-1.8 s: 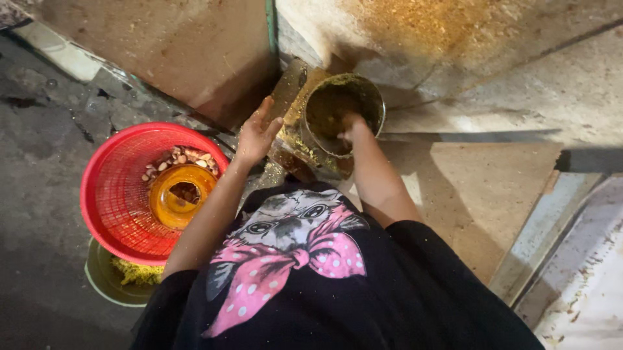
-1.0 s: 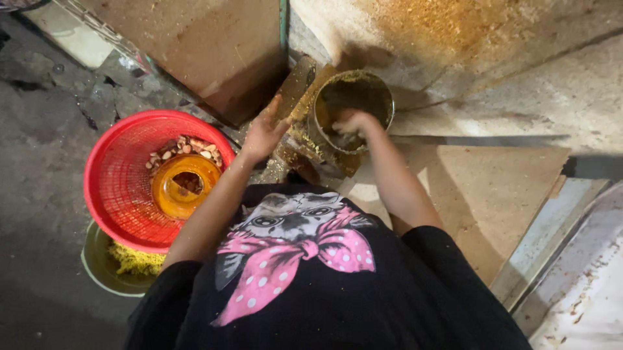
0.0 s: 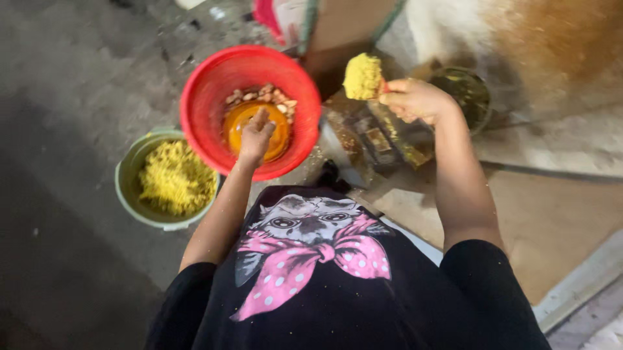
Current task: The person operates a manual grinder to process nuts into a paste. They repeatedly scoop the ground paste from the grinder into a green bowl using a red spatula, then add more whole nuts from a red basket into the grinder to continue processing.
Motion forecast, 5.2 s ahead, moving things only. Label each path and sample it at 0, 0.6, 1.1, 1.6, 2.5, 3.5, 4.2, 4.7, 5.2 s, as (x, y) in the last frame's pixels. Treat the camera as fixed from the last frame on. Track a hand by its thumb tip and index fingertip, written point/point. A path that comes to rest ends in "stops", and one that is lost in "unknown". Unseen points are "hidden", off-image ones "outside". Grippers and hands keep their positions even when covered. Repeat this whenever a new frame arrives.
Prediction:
red plastic spatula: (376, 84) (158, 106) (199, 127) (142, 176) (207, 95) (158, 101) (228, 19) outside (301, 5)
red plastic basket: (250, 112) (250, 112) (250, 112) (250, 112) (250, 112) (264, 76) outside (342, 43) (386, 44)
yellow funnel lid: (257, 131) (257, 131) (257, 131) (265, 118) (479, 87) (466, 79) stops
scoop of yellow paste: (362, 77) (155, 135) hidden hidden hidden hidden hidden hidden hidden
left hand: (272, 124)/(263, 109) (178, 185)/(182, 179) (221, 134)/(233, 132) (159, 182)/(168, 186) (222, 110)/(219, 111) (195, 117)/(183, 111) (260, 84)/(260, 68) (321, 72)/(329, 51) (321, 82)/(323, 54)
right hand: (380, 99)/(379, 102) (193, 128)/(173, 100) (241, 142)/(232, 132) (265, 162)/(268, 116) (473, 113)/(462, 107) (392, 110)/(393, 103) (325, 59)/(336, 40) (311, 101)/(299, 102) (310, 90)/(293, 92)

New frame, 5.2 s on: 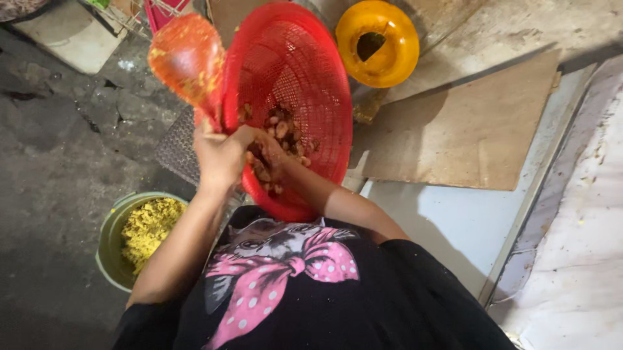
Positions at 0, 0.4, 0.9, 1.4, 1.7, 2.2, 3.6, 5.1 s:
red plastic spatula: (190, 66) (167, 78) (177, 59) (179, 51) (174, 53) (178, 52) (179, 50) (141, 68)
red plastic basket: (285, 109) (296, 83) (308, 51) (314, 30) (308, 29) (302, 34) (304, 47) (293, 59)
handful of nuts: (263, 163) (267, 137) (345, 92) (372, 71) (401, 66) (385, 65) (387, 52) (374, 59)
left hand: (249, 128)/(237, 101) (242, 131)/(238, 119) (262, 108)/(254, 94) (271, 90)/(256, 73) (266, 90)/(249, 73) (268, 88)/(255, 75) (261, 100)/(254, 82) (227, 114)/(217, 103)
right hand: (246, 127)/(231, 135) (281, 103)/(256, 110) (365, 74)/(338, 71) (395, 58)/(370, 48) (419, 57)/(404, 47) (406, 59)/(395, 53) (377, 67)/(390, 52) (391, 66)/(392, 54)

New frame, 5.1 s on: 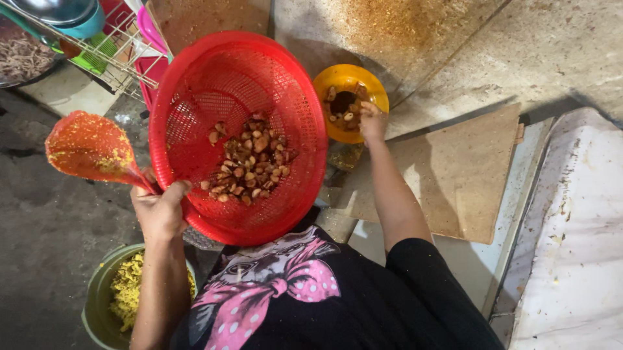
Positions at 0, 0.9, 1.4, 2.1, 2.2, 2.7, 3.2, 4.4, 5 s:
red plastic spatula: (94, 151) (110, 133) (146, 105) (111, 142) (116, 139) (95, 134) (86, 131) (106, 126) (102, 129)
red plastic basket: (238, 138) (245, 137) (232, 157) (249, 148) (251, 148) (235, 139) (228, 133) (240, 135) (239, 138)
handful of nuts: hidden hidden hidden (240, 183) (253, 175) (347, 121) (356, 115) (350, 108) (348, 107)
left hand: (184, 183)/(173, 174) (197, 177)/(193, 162) (210, 160)/(203, 147) (202, 184)/(196, 179) (205, 180)/(198, 173) (192, 170)/(177, 155) (186, 166)/(175, 152) (199, 165)/(189, 152) (194, 167)/(185, 154)
right hand: (362, 114)/(363, 103) (248, 159)/(249, 124) (222, 212)/(218, 199) (250, 157)/(225, 164) (267, 148)/(243, 149) (371, 102)/(339, 105) (377, 109)/(355, 108) (361, 109)/(353, 108) (350, 122)/(348, 115)

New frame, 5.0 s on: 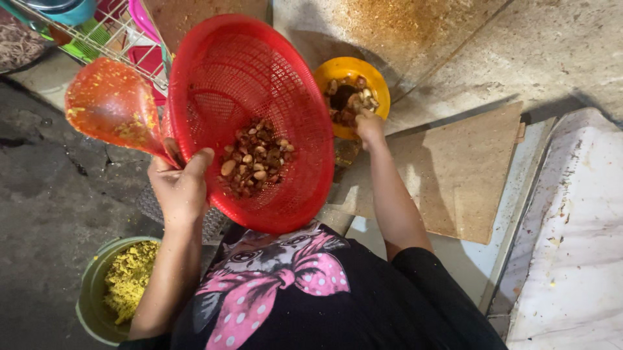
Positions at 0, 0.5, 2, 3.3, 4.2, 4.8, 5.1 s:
red plastic spatula: (115, 107) (95, 109) (104, 112) (106, 110) (165, 110) (139, 122) (145, 131)
red plastic basket: (250, 123) (234, 122) (231, 124) (230, 125) (239, 146) (233, 143) (243, 139)
left hand: (205, 150)/(197, 137) (192, 152)/(180, 134) (193, 152)/(183, 136) (198, 155)/(190, 141) (225, 175)/(221, 158) (209, 177)/(203, 165) (215, 180)/(212, 166)
right hand: (356, 117)/(353, 109) (337, 118)/(366, 94) (360, 99)/(369, 92) (352, 88)/(351, 85) (217, 198)/(212, 184) (216, 181)/(215, 198) (235, 161)/(231, 178)

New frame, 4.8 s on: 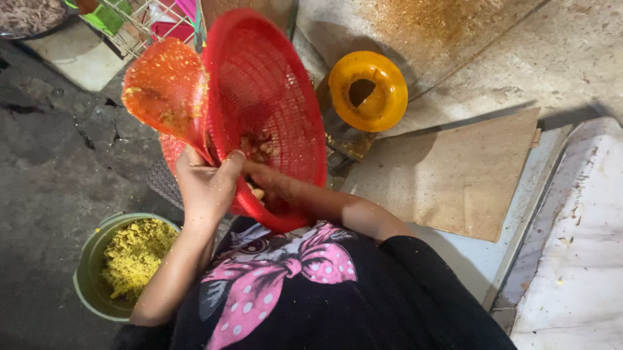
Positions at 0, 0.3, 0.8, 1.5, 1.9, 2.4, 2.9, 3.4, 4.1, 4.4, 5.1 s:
red plastic spatula: (169, 92) (176, 101) (170, 96) (154, 81) (136, 74) (117, 70) (115, 58) (117, 62) (135, 59) (142, 56) (149, 59)
red plastic basket: (261, 120) (273, 115) (278, 114) (279, 105) (269, 94) (258, 89) (259, 89) (260, 95) (267, 97) (269, 100) (270, 102)
handful of nuts: hidden (260, 174) (274, 139) (380, 92) (388, 91) (402, 83) stops
left hand: (236, 154)/(230, 142) (242, 156)/(240, 142) (242, 149)/(236, 130) (243, 136)/(236, 127) (231, 129)/(223, 118) (220, 124)/(207, 106) (216, 116)/(203, 101) (217, 118)/(204, 101) (226, 119)/(215, 100) (230, 119)/(218, 100) (233, 121)/(222, 104)
right hand: (233, 163)/(232, 180) (253, 143)/(248, 161) (295, 111)/(261, 117) (389, 93)/(364, 80) (404, 87)/(393, 88) (379, 90)/(382, 88) (355, 107)/(381, 79) (356, 99)/(381, 80) (362, 116)/(375, 93) (360, 115)/(373, 93) (360, 108)/(373, 91)

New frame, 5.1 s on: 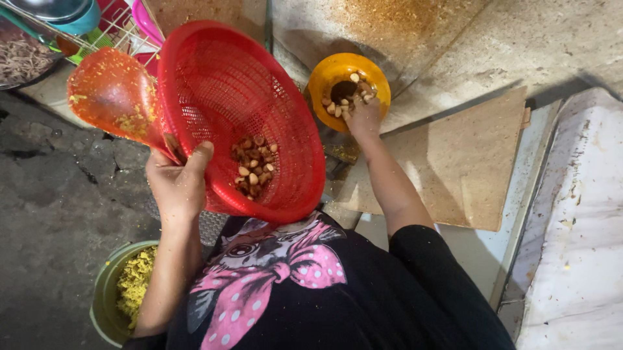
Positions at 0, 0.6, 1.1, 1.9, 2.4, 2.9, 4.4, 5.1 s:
red plastic spatula: (116, 96) (120, 98) (119, 94) (113, 99) (110, 96) (117, 104) (176, 126) (151, 119)
red plastic basket: (240, 122) (242, 124) (244, 120) (239, 123) (238, 119) (236, 122) (252, 137) (243, 130)
handful of nuts: (349, 97) (349, 97) (349, 97) (349, 97) (349, 97) (344, 69) hidden hidden
left hand: (205, 143)/(193, 128) (206, 144)/(193, 127) (209, 143)/(194, 127) (202, 146)/(190, 131) (201, 144)/(189, 129) (202, 148)/(199, 141) (233, 175)/(222, 192) (217, 175)/(211, 163)
right hand: (345, 113)/(355, 94) (349, 115)/(362, 80) (346, 107)/(353, 89) (329, 94)/(341, 88) (332, 106)/(333, 86) (332, 106)/(350, 68) (215, 189)/(211, 169) (240, 145)/(221, 161)

